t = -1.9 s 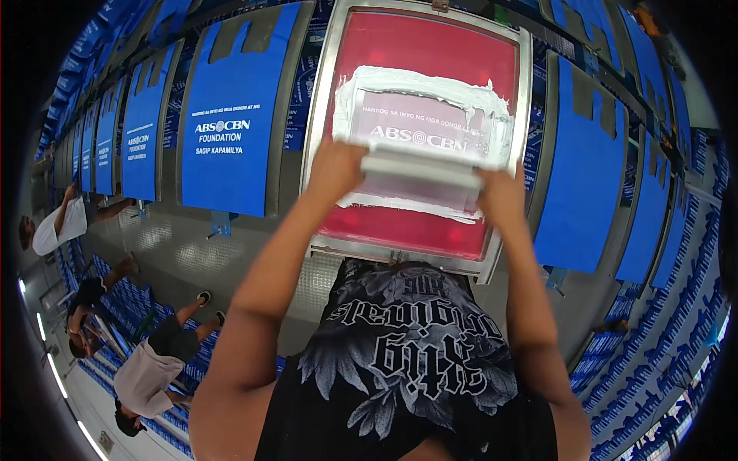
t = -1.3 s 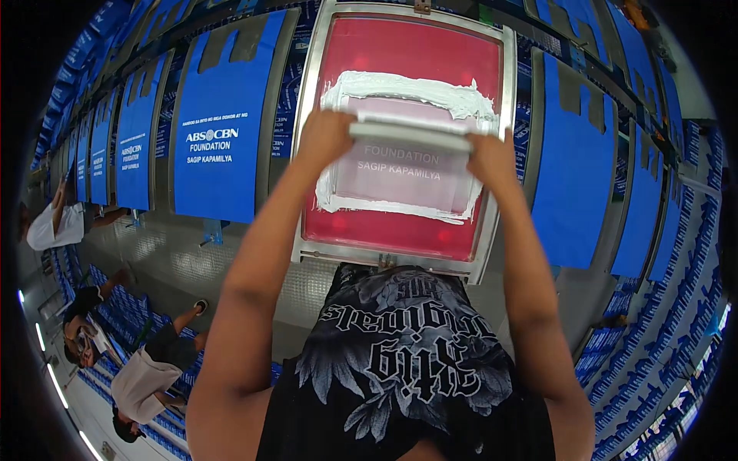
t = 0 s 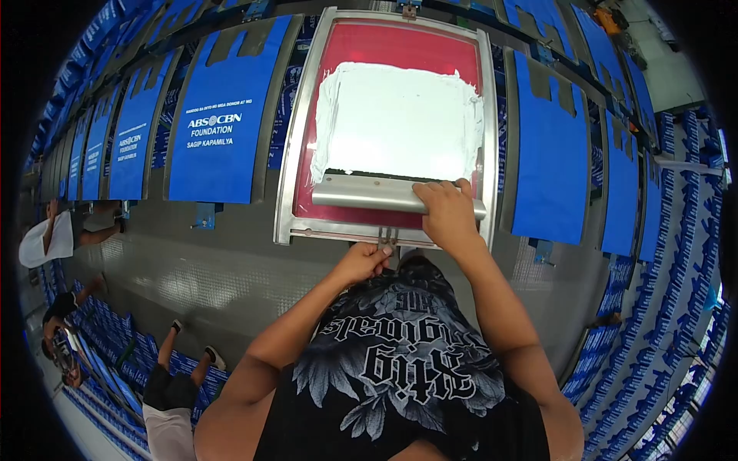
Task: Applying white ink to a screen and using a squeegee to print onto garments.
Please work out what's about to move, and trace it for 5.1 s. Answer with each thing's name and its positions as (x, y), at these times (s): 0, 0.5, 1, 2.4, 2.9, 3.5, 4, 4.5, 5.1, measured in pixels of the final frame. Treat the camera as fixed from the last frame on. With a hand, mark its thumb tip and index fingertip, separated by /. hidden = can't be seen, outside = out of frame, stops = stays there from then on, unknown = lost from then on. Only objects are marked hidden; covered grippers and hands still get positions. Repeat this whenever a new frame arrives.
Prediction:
red printing screen with aluminium frame: (395, 124) (397, 134) (406, 130) (409, 135) stops
metal-handled squeegee: (394, 196) (398, 153) (416, 162) (416, 172) (418, 109) (417, 131) (415, 150) (415, 159) (419, 124)
left hand: (389, 247)/(385, 265) (319, 183)/(309, 190) (302, 175)/(301, 170) (330, 171)/(311, 154) (365, 123)/(369, 109) (368, 135)/(369, 123) (364, 150)/(367, 140) (363, 156)/(368, 143) (376, 129)/(372, 116)
right hand: (432, 204)/(421, 190) (465, 171)/(466, 160) (483, 173)/(483, 163) (481, 180)/(480, 166) (475, 132)/(465, 117) (473, 149)/(463, 133) (475, 163)/(464, 149) (475, 165)/(463, 151) (475, 141)/(465, 130)

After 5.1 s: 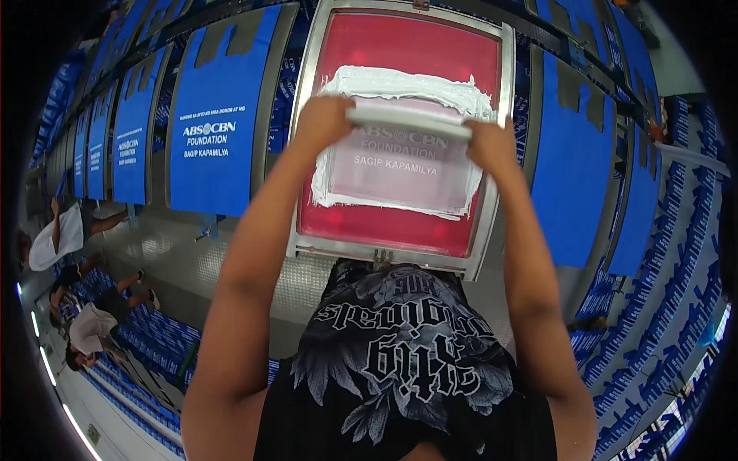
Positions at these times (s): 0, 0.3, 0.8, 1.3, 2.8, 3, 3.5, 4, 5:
red printing screen with aluminium frame: (401, 136) (401, 136) (400, 135) (402, 120) (553, 177) (554, 177) stops
metal-handled squeegee: (408, 124) (401, 65) (405, 62) (398, 213) (558, 206) (560, 195) (561, 199) (574, 211) (560, 228)
left hand: (355, 130)/(352, 114) (346, 102)/(326, 77) (388, 271)/(387, 281) (390, 257)/(384, 273) (480, 216)/(471, 204) (487, 207)/(470, 197) (494, 208)/(470, 193) (543, 201)/(547, 191) (522, 224)/(527, 208)
right hand: (477, 148)/(466, 132) (488, 90)/(472, 72) (458, 74)/(442, 55) (434, 226)/(427, 208) (598, 222)/(598, 209) (601, 215)/(601, 202) (599, 219)/(598, 207) (600, 226)/(598, 213) (597, 236)/(589, 222)

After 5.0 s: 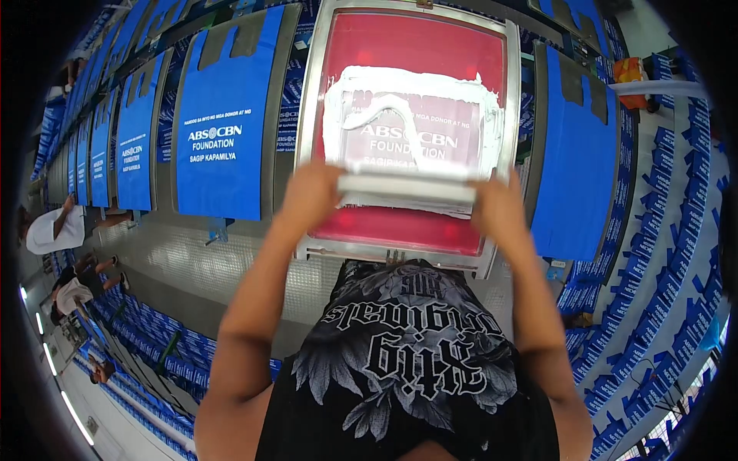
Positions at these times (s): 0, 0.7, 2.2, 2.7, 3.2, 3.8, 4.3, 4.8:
red printing screen with aluminium frame: (409, 131) (409, 131) (413, 135) (411, 116) (418, 124) (540, 170) (576, 181) (574, 196)
metal-handled squeegee: (407, 190) (412, 195) (422, 57) (411, 211) (414, 159) (537, 198) (573, 200) (571, 195)
left hand: (342, 188)/(346, 170) (344, 191)/(355, 172) (407, 271)/(403, 284) (405, 255)/(401, 265) (330, 206)/(323, 205) (431, 217)/(418, 198) (498, 217)/(483, 201) (502, 209)/(484, 193)
right hand: (486, 200)/(471, 181) (481, 204)/(469, 186) (473, 73)/(456, 55) (451, 223)/(444, 205) (477, 180)/(479, 165) (586, 220)/(587, 206) (610, 217)/(610, 204) (610, 215)/(609, 203)

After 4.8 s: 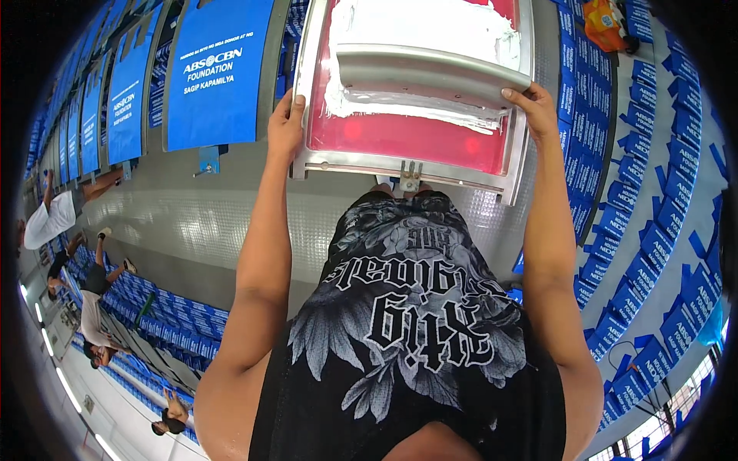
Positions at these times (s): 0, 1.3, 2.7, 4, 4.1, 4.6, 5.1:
red printing screen with aluminium frame: (420, 67) (424, 45) (424, 45) (421, 52) (420, 49) (417, 43) (414, 39)
metal-handled squeegee: (429, 73) (421, 135) (435, 15) outside outside (422, 111) (410, 106)
left hand: (301, 95)/(297, 88) (349, 137)/(356, 112) (377, 21)/(370, 10) (418, 191)/(412, 205) (424, 189)/(419, 207) (419, 178)/(415, 197) (404, 176)/(400, 190)
right hand: (504, 92)/(505, 80) (492, 154)/(480, 131) (503, 48)/(489, 34) outside (483, 5)/outside (470, 127)/(457, 110) (463, 122)/(461, 111)

